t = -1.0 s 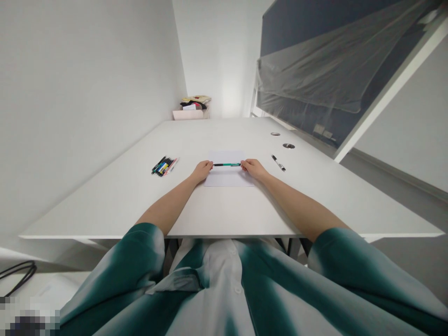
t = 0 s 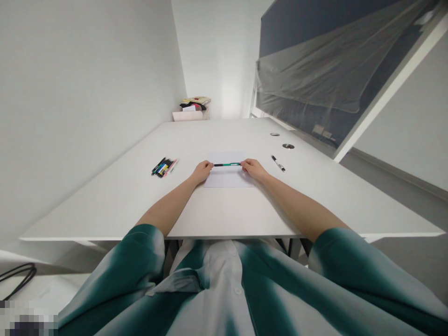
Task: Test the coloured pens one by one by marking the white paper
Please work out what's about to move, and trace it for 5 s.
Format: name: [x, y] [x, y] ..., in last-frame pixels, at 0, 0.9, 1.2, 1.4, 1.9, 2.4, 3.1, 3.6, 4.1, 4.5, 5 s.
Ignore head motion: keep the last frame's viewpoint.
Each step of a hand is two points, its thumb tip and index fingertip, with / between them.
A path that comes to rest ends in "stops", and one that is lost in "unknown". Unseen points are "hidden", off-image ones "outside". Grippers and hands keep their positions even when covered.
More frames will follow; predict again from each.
left hand: [212, 164]/[211, 169] [213, 168]/[213, 168] [213, 169]/[213, 168] [214, 169]/[215, 168] [216, 165]/[217, 167] [219, 164]/[215, 172] [218, 169]/[221, 167] stops
right hand: [238, 163]/[241, 168] [239, 167]/[240, 166] [239, 168]/[240, 166] [238, 168]/[239, 166] [232, 171]/[230, 170] [231, 171]/[229, 173] [232, 170]/[231, 172] stops

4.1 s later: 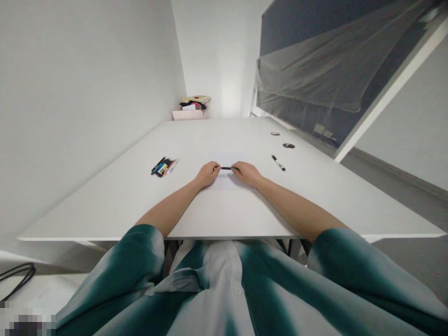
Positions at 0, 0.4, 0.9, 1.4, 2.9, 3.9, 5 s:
green pen with black grip: [232, 169] [233, 169] [233, 169] [233, 169] [244, 163] [235, 169] [235, 169]
thin pen ink refill: hidden hidden hidden hidden [210, 161] [226, 169] [232, 172]
left hand: [219, 169]/[220, 170] [219, 169]/[220, 170] [219, 170]/[221, 169] [220, 171]/[222, 168] [206, 162]/[208, 163] [219, 170]/[222, 171] [221, 171]/[221, 169]
right hand: [233, 170]/[230, 170] [233, 171]/[230, 170] [234, 171]/[231, 169] [234, 171]/[232, 169] [246, 166]/[243, 163] [230, 172]/[227, 173] [230, 175]/[229, 175]

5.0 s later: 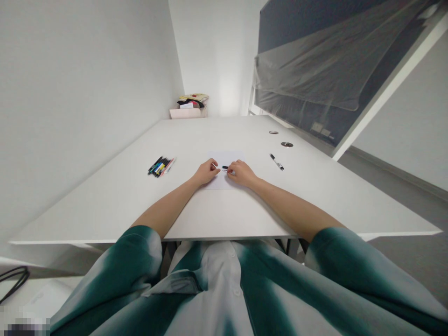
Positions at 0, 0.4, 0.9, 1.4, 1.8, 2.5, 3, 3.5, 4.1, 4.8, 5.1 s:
left hand: [219, 170]/[219, 168] [217, 173]/[217, 173] [217, 172]/[218, 171] [203, 168]/[204, 167] [204, 169]/[205, 167] [205, 166]/[206, 162] [224, 171]/[224, 172] [224, 173]/[224, 174] [219, 171]/[220, 172] [222, 171]/[222, 172] [223, 171]/[224, 171]
right hand: [228, 174]/[227, 175] [231, 174]/[230, 175] [237, 166]/[236, 169] [248, 165]/[245, 166] [247, 165]/[245, 166] [247, 164]/[244, 165] [232, 170]/[230, 171] [233, 170]/[232, 172] [232, 170]/[230, 172] [230, 170]/[228, 172] [228, 172]/[226, 171]

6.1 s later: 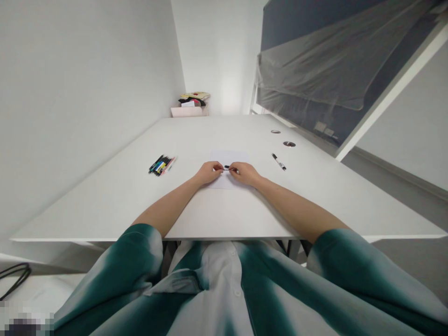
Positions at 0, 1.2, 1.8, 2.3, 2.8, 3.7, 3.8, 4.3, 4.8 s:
thin pen ink refill: [230, 170] [225, 169] [218, 168] [214, 165] [213, 165] [221, 166] [221, 167] hidden hidden
left hand: [222, 172]/[223, 171] [223, 171]/[226, 170] [213, 168]/[215, 168] [208, 166]/[210, 167] [208, 166]/[210, 167] [216, 168]/[220, 166] stops
right hand: [231, 172]/[228, 172] [232, 173]/[228, 172] [240, 166]/[237, 165] [240, 166]/[237, 166] [240, 167]/[236, 167] [235, 170]/[231, 168] stops

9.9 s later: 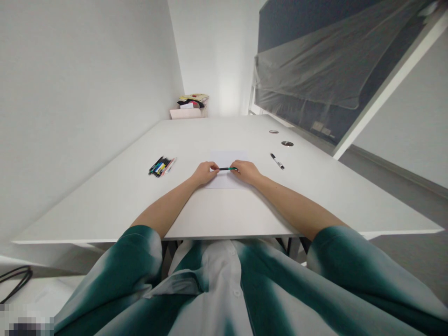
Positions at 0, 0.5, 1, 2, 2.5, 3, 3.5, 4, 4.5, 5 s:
green pen with black grip: [231, 168] [229, 165] [233, 159] [245, 158] [242, 160] [239, 160] [231, 161] [231, 161] [226, 168] [228, 172]
right hand: [232, 170]/[230, 170] [234, 167]/[235, 165] [244, 154]/[237, 156] [238, 162]/[236, 164] [236, 164]/[234, 167] [230, 162]/[230, 165] [241, 153]/[236, 158] [244, 155]/[236, 159] [232, 172]/[230, 170] [229, 176]/[224, 174]

